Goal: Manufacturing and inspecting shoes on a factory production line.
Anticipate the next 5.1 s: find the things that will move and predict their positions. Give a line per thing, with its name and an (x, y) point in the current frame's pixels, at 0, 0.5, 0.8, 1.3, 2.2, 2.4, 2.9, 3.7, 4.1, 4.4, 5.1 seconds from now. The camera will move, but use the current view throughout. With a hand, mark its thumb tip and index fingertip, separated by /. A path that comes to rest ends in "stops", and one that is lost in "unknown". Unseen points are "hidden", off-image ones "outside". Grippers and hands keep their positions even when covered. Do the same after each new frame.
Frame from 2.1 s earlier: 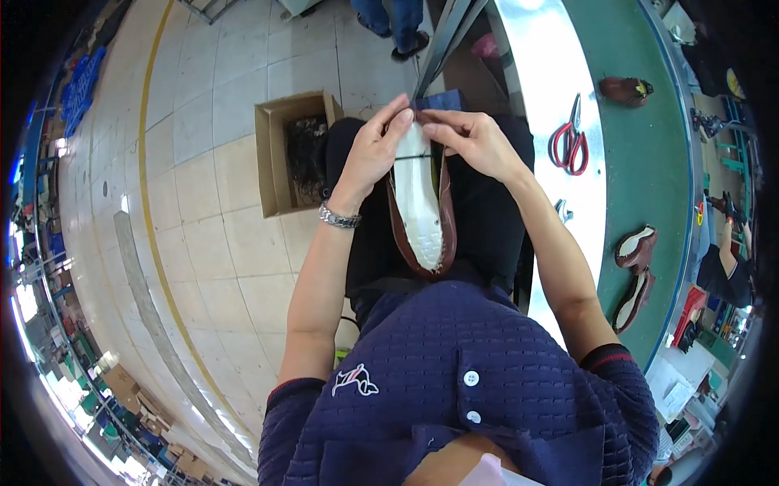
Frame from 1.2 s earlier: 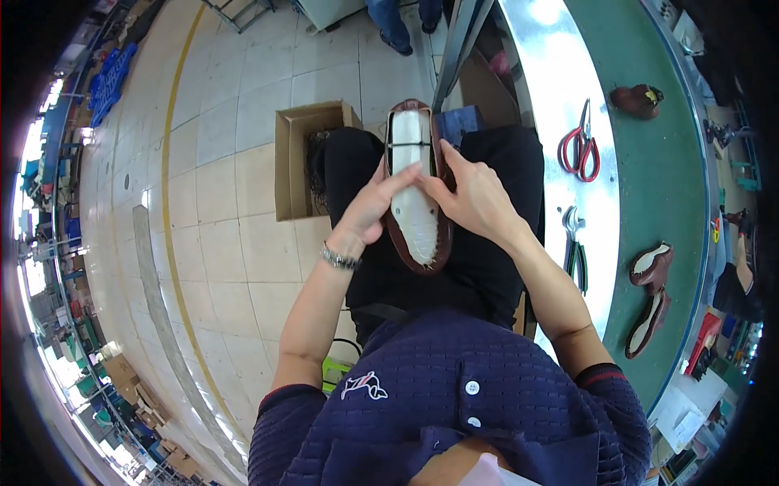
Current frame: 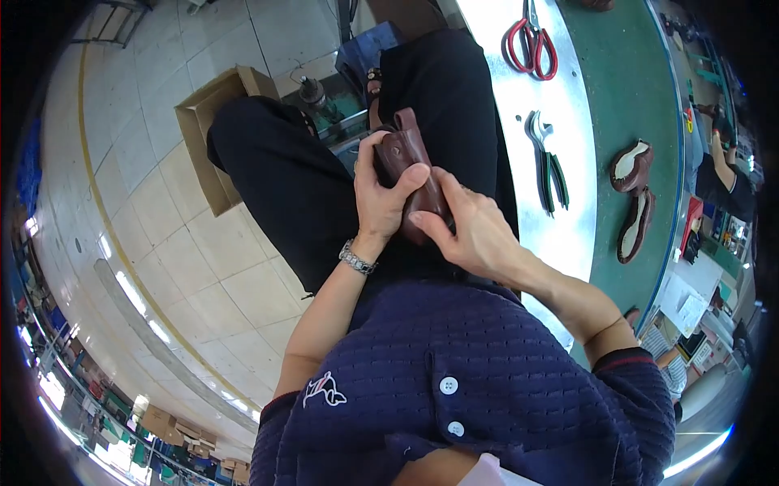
brown leather boot with white insole: (413, 177) (380, 179) (383, 183) (390, 202) (368, 160) (373, 164) (376, 189) (382, 197) (379, 189) (393, 203) (392, 171)
green-handled lasting pliers: (545, 158) (544, 155) (527, 186) (453, 241) (432, 225) (432, 225) (447, 237) (441, 242) (435, 248) (453, 245) (551, 163)
left hand: (424, 171)/(390, 137) (369, 132)/(375, 122) (377, 137)/(380, 134) (387, 162)/(388, 157) (349, 108)/(370, 115) (351, 110)/(371, 115) (336, 143)/(370, 142) (365, 149)/(379, 160) (356, 139)/(381, 149) (373, 155)/(388, 162) (371, 118)/(391, 131)
right hand: (418, 217)/(432, 174) (537, 158)/(556, 142) (519, 191)/(514, 178) (425, 236)/(475, 264) (412, 213)/(448, 248) (405, 227)/(439, 245) (433, 224)/(434, 224) (414, 234)/(434, 234) (411, 222)/(419, 228) (418, 226)/(431, 227) (550, 178)/(559, 141)

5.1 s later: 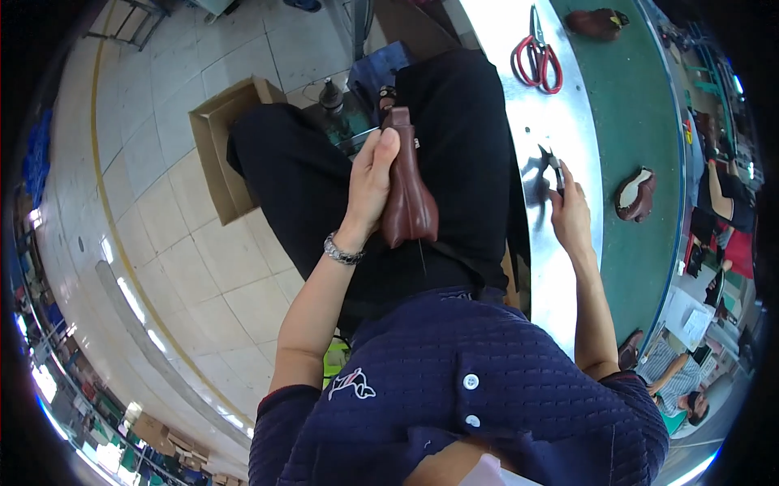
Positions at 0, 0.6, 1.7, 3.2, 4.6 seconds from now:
brown leather boot with white insole: (408, 185) (413, 217) (393, 189) (300, 158) (344, 129)
red-handled scissors: (537, 55) (537, 55) (537, 55) (526, 43) (501, 114)
left hand: (388, 131)/(406, 146) (418, 185)/(399, 189) (355, 141)/(393, 143) (276, 152)/(279, 136) (330, 90)/(316, 67)
right hand: (555, 193)/(563, 157) (418, 254)/(427, 229) (417, 242)/(418, 180) (521, 63)/(538, 55) (495, 150)/(503, 151)

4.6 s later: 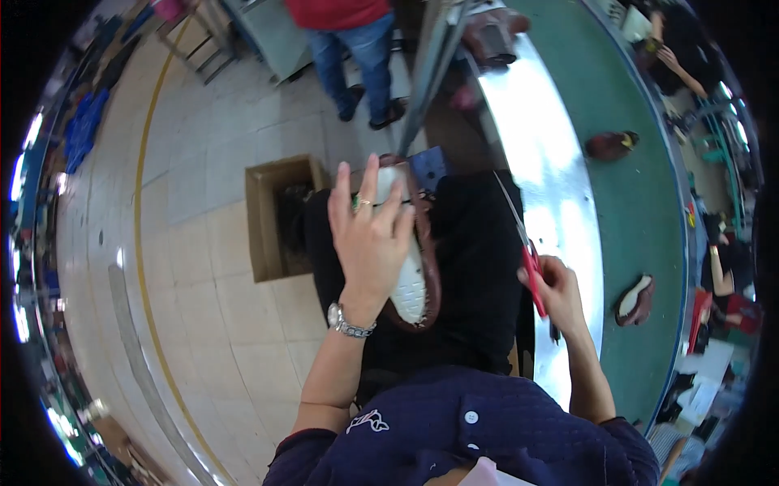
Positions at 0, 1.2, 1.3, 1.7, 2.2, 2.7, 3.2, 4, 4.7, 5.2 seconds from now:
green-handled lasting pliers: (555, 330) (514, 276) (479, 268) (453, 270) (438, 246) (401, 194) (391, 220) (435, 267) (387, 295) (424, 308)
red-handled scissors: (528, 249) (546, 172) stops
left hand: (404, 211)/(397, 188) (395, 260)/(374, 283) (385, 259)/(375, 283) (403, 277)/(388, 249) (388, 224)/(374, 194) (384, 225)/(381, 198) (392, 251)/(380, 201) (353, 257)/(389, 238) (415, 305)/(414, 272) (424, 307)/(426, 291)
right hand: (519, 274)/(525, 274) (505, 295)/(490, 250) (474, 293)/(457, 239) (459, 294)/(411, 251) (453, 271)/(401, 226) (413, 213)/(364, 178) (415, 241)/(359, 196) (454, 268)/(381, 283) (423, 283)/(353, 254) (432, 298)/(365, 303)

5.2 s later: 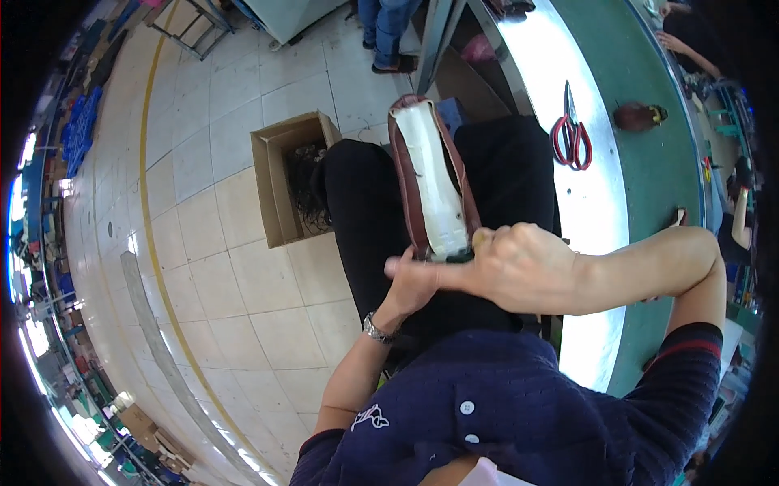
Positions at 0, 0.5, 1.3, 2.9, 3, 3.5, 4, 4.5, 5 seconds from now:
brown leather boot with white insole: (435, 186) (450, 172) (486, 103) (474, 100) (473, 100) (473, 100) (471, 97) (478, 92) (471, 136)
green-handled lasting pliers: (463, 260) (499, 233) (552, 124) (530, 75) (524, 88) (512, 98) (491, 74) (465, 88) (529, 107)
left hand: (457, 260)/(458, 242) (488, 287)/(484, 263) (492, 119)/(472, 64) (479, 120)/(481, 88) (480, 120)/(483, 89) (461, 130)/(452, 80) (454, 125)/(454, 89) (446, 134)/(411, 71) (430, 154)/(356, 97)
right hand: (472, 249)/(401, 256) (519, 240)/(462, 222) (536, 130)/(515, 99) (524, 97)/(514, 52) (522, 100)/(510, 55) (517, 113)/(497, 63) (494, 103)/(489, 44) (474, 112)/(461, 53) (529, 131)/(528, 89)

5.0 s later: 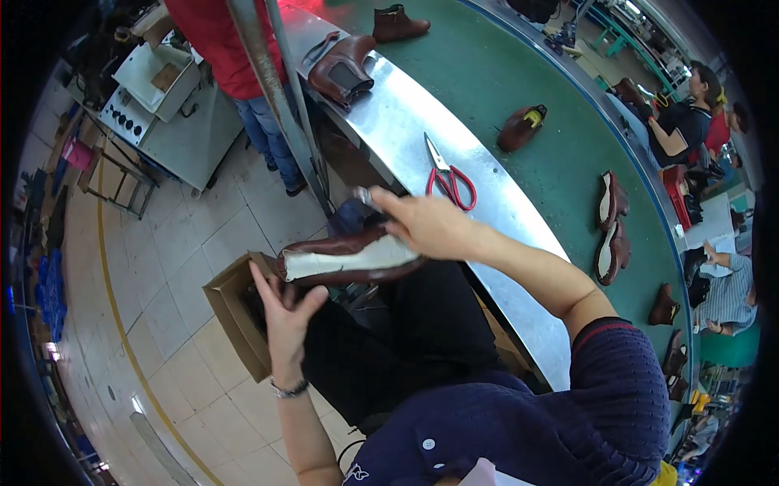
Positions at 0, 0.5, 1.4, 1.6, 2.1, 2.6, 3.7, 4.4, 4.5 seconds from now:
brown leather boot with white insole: (351, 255) (313, 310) (379, 330) (376, 319) (385, 327) (371, 337) (353, 318) (375, 308) (373, 311)
green-handled lasting pliers: (383, 207) (418, 287) (432, 321) (442, 326) (438, 339) (402, 347) (401, 334) (437, 332) (434, 336)
left hand: (319, 290)/(257, 260) (306, 320)/(302, 295) (373, 301)/(357, 276) (367, 289)/(363, 279) (368, 301)/(372, 297) (343, 314)/(343, 302) (328, 297)/(348, 294) (355, 272)/(365, 271) (351, 274)/(364, 274)
right hand: (392, 227)/(376, 191) (411, 276)/(401, 282) (408, 315)/(407, 332) (421, 317)/(433, 336) (410, 340)/(448, 361) (393, 358)/(424, 364) (390, 338)/(390, 329) (414, 330)/(419, 332) (412, 336)/(418, 336)

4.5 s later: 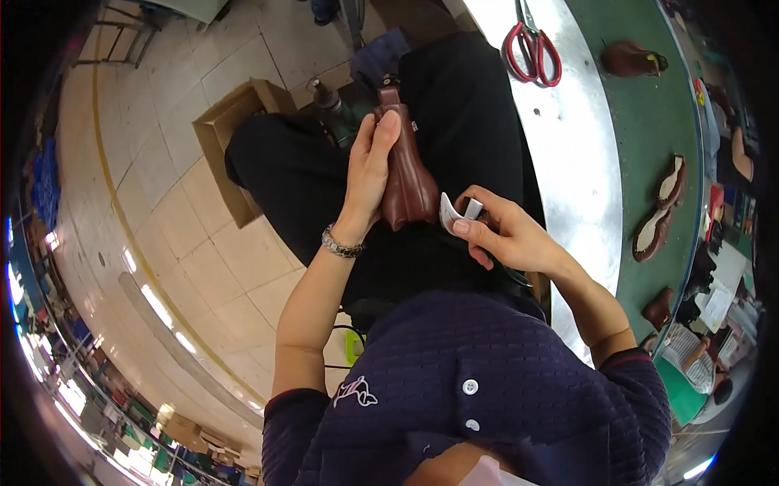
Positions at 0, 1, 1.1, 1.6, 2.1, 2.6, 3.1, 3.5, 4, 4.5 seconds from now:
brown leather boot with white insole: (407, 171) (405, 192) (409, 197) (409, 201) (400, 186) (407, 193) (402, 179) (389, 167) (373, 179) (413, 195)
green-handled lasting pliers: (480, 231) (484, 238) (482, 238) (487, 230) (469, 219) (480, 220) (467, 217) (468, 196) (541, 191) (542, 184)
left hand: (391, 114)/(404, 118) (386, 142)/(400, 154) (392, 152)/(404, 160) (394, 156)/(406, 160) (381, 133)/(398, 147) (391, 144)/(405, 155) (383, 127)/(403, 137) (367, 116)/(386, 134) (348, 149)/(356, 122) (416, 134)/(424, 110)
right hand: (455, 224)/(456, 223) (446, 224)/(453, 228) (441, 219)/(450, 228) (435, 233)/(448, 215) (430, 219)/(455, 196) (428, 214)/(447, 211) (424, 203)/(444, 212) (431, 191)/(443, 183) (519, 177)/(529, 147) (395, 135)/(408, 127)

